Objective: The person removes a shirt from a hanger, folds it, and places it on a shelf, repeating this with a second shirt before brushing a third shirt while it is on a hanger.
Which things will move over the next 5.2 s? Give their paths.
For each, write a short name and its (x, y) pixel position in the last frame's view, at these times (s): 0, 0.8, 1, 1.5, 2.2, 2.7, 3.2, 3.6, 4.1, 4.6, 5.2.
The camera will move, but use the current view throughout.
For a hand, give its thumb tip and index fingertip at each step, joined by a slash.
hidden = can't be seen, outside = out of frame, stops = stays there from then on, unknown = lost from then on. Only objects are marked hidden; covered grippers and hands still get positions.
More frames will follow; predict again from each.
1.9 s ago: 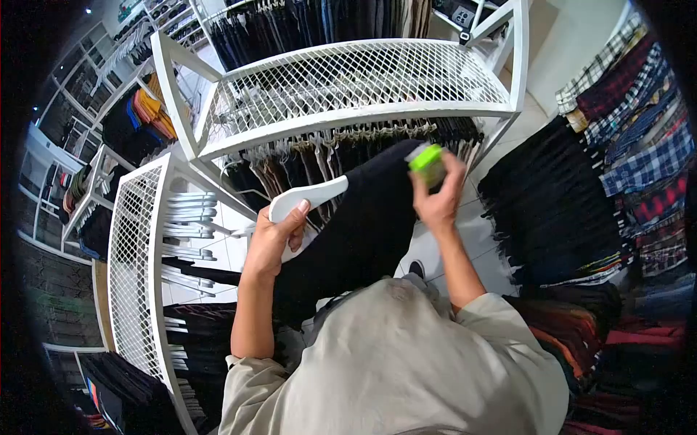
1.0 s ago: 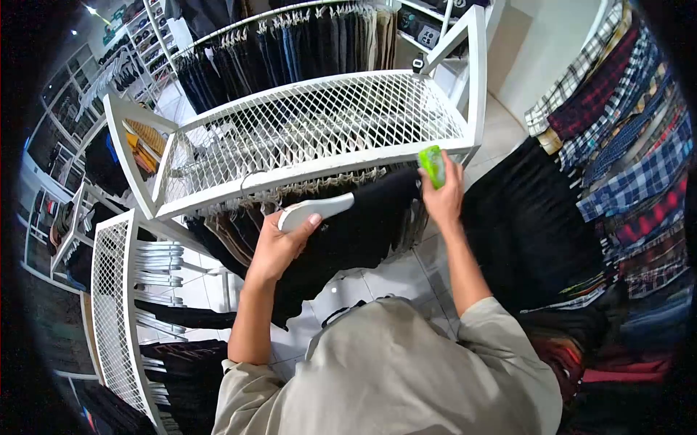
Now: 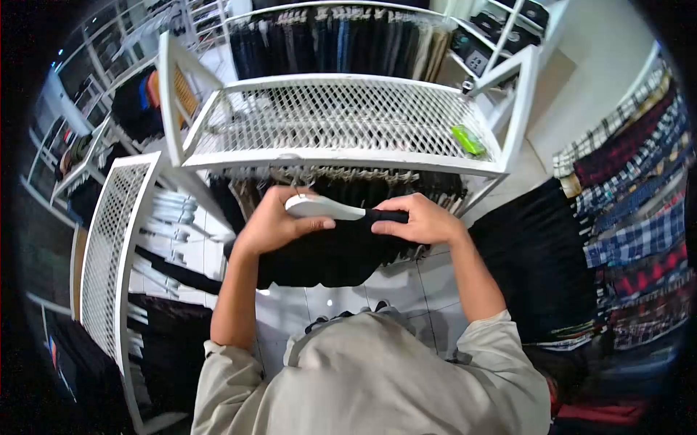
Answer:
black T-shirt with S&C logo: (332, 250) (236, 295) (228, 281) (275, 268) (328, 238) (328, 192) (330, 111) (332, 150) (330, 152) (332, 144) (332, 141)
white hanger with red label: (316, 206) (185, 237) (189, 242) (238, 227) (344, 172) (332, 98) (335, 14) (335, 58) (336, 65) (322, 63) hidden
left hand: (332, 225)/(323, 211) (196, 245)/(177, 219) (193, 252)/(190, 232) (234, 244)/(235, 227) (253, 206)/(240, 191) (258, 144)/(243, 131) (292, 26)/(275, 33) (302, 66)/(289, 70) (293, 62)/(291, 72) (293, 60)/(289, 66) (292, 58)/(289, 64)
right hand: (376, 232)/(374, 212) (232, 278)/(235, 263) (259, 246)/(261, 229) (313, 237)/(318, 222) (406, 220)/(427, 207) (395, 146)/(413, 134) (376, 28)/(388, 32) (347, 65)/(355, 70) (334, 52)/(341, 46) (322, 66)/(324, 60) (334, 67)/(331, 69)

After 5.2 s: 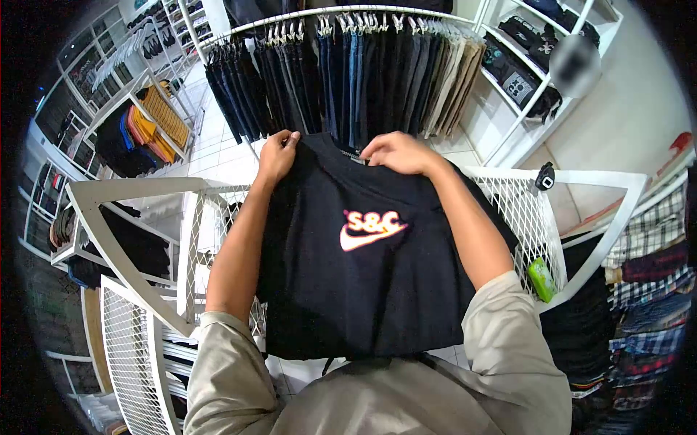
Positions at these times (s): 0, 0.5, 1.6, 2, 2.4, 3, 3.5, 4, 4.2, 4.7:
black T-shirt with S&C logo: (368, 250) (374, 243) (374, 254) (376, 266) (376, 266) (383, 298) (384, 299) (399, 270) (393, 262) (394, 260)
white hanger with red label: hidden hidden hidden hidden hidden hidden hidden (388, 352) (388, 352) (411, 358)
left hand: (297, 133)/(293, 139) (283, 124)/(279, 131) (373, 297)/(356, 277) (360, 357)/(349, 341) (364, 366)/(347, 360) (375, 431)/(363, 434) (380, 419)/(364, 399) (351, 342)/(352, 320) (372, 332)/(371, 316) (423, 379)/(405, 368)
right hand: (372, 160)/(364, 157) (465, 138)/(468, 141) (381, 215)/(394, 208) (403, 269)/(417, 242) (420, 396)/(425, 388) (409, 402)/(419, 393) (477, 409)/(478, 400) (518, 289)/(524, 283) (527, 275)/(542, 266) (420, 346)/(424, 338)

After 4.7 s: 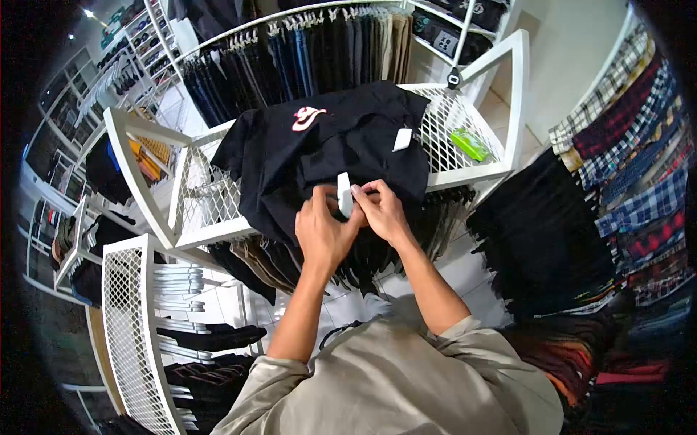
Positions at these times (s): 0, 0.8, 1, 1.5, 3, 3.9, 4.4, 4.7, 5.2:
white hanger with red label: (344, 194) (359, 203) (353, 202) (358, 203) (278, 292) (203, 378) (180, 370) (187, 371) hidden
left hand: (358, 208)/(336, 194) (354, 243)/(349, 234) (367, 225)/(359, 221) (365, 221)/(353, 223) (277, 317)/(262, 307) (226, 384)/(223, 376) (191, 384)/(194, 372) (200, 386)/(205, 375) (222, 366)/(231, 354)
right hand: (354, 191)/(361, 193) (396, 267)/(389, 249) (383, 270)/(376, 254) (389, 211)/(374, 185) (320, 278)/(315, 264) (223, 376)/(223, 372) (181, 373)/(194, 373) (197, 376)/(207, 371) (246, 342)/(238, 333)

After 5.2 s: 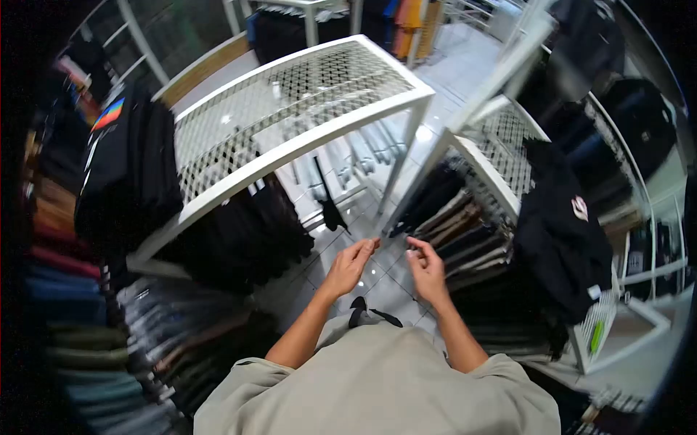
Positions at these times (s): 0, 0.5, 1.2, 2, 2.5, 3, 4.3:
black T-shirt with S&C logo: (561, 234) (561, 234) (534, 246) (566, 230) (567, 286) (550, 344) (539, 399)
left hand: (369, 242)/(375, 240) (545, 252)/(543, 244) (567, 162)/(554, 153) (587, 138)/(583, 135) (585, 220)/(570, 212) (602, 268)/(590, 261) (612, 282)/(625, 283)
right hand: (408, 254)/(408, 241) (571, 290)/(574, 283) (604, 228)/(602, 234) (631, 226)/(630, 230) (609, 339)/(611, 337) (604, 398)/(605, 395) outside

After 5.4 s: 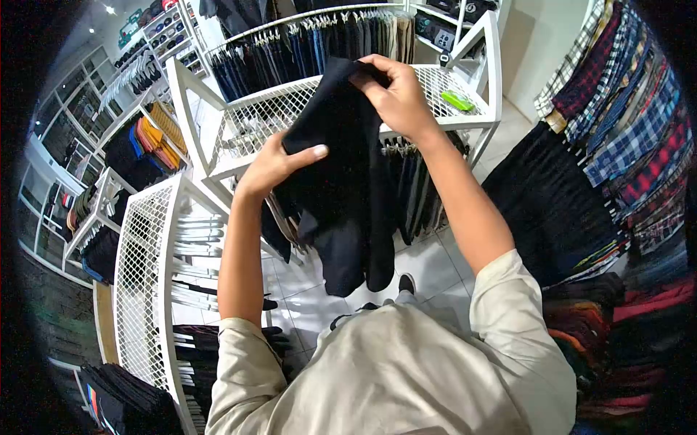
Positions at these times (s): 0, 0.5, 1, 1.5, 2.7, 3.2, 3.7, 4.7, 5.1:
black T-shirt with S&C logo: (340, 174) (351, 140) (310, 140) (305, 177) (337, 145) (320, 151) (314, 93) (324, 117) (330, 138)
left hand: (320, 145)/(316, 130) (342, 80)/(351, 69) (299, 49)/(306, 37) (192, 85)/(197, 83) (225, 94)/(226, 103) (178, 109)/(178, 107) (186, 22)/(174, 25) (209, 98)/(221, 99) (231, 121)/(231, 111)
right hand: (355, 81)/(345, 74) (384, 176)/(387, 155) (354, 203)/(362, 186) (425, 165)/(427, 161) (430, 80)/(430, 85) (475, 80)/(476, 83) (453, 10)/(455, 13) (422, 66)/(420, 67) (405, 74)/(404, 70)

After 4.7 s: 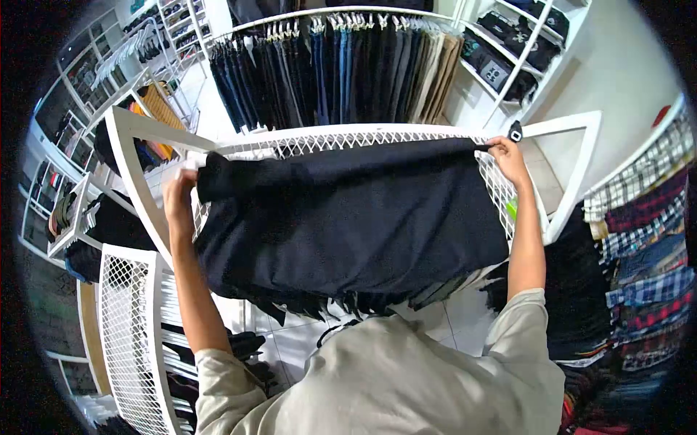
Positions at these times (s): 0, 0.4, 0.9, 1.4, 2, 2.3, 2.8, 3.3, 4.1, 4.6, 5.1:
black T-shirt with S&C logo: (348, 217) (350, 223) (347, 205) (348, 205) (332, 214) (332, 228) (355, 211) (378, 189) (393, 177) (393, 177) (386, 173)
green lint brush: (512, 210) (512, 210) (512, 210) (512, 210) (512, 210) (512, 210) (512, 210) (516, 208) (522, 206) (533, 199) (533, 199)
left hand: (175, 172)/(195, 171) (216, 181)/(217, 163) (195, 150)/(202, 139) (249, 208)/(247, 194) (276, 290)/(263, 284) (298, 329)/(293, 317) (222, 294)/(231, 284) (201, 195)/(213, 180) (480, 223)/(474, 211) (495, 206)/(490, 192) (494, 197)/(498, 186)
right hand: (490, 147)/(486, 146) (462, 143)/(459, 135) (484, 124)/(481, 126) (424, 195)/(426, 182) (347, 290)/(344, 272) (354, 286)/(351, 269) (419, 255)/(409, 236) (516, 218)/(511, 203) (519, 216)/(527, 192) (492, 168)/(493, 157) (460, 135)/(464, 127)

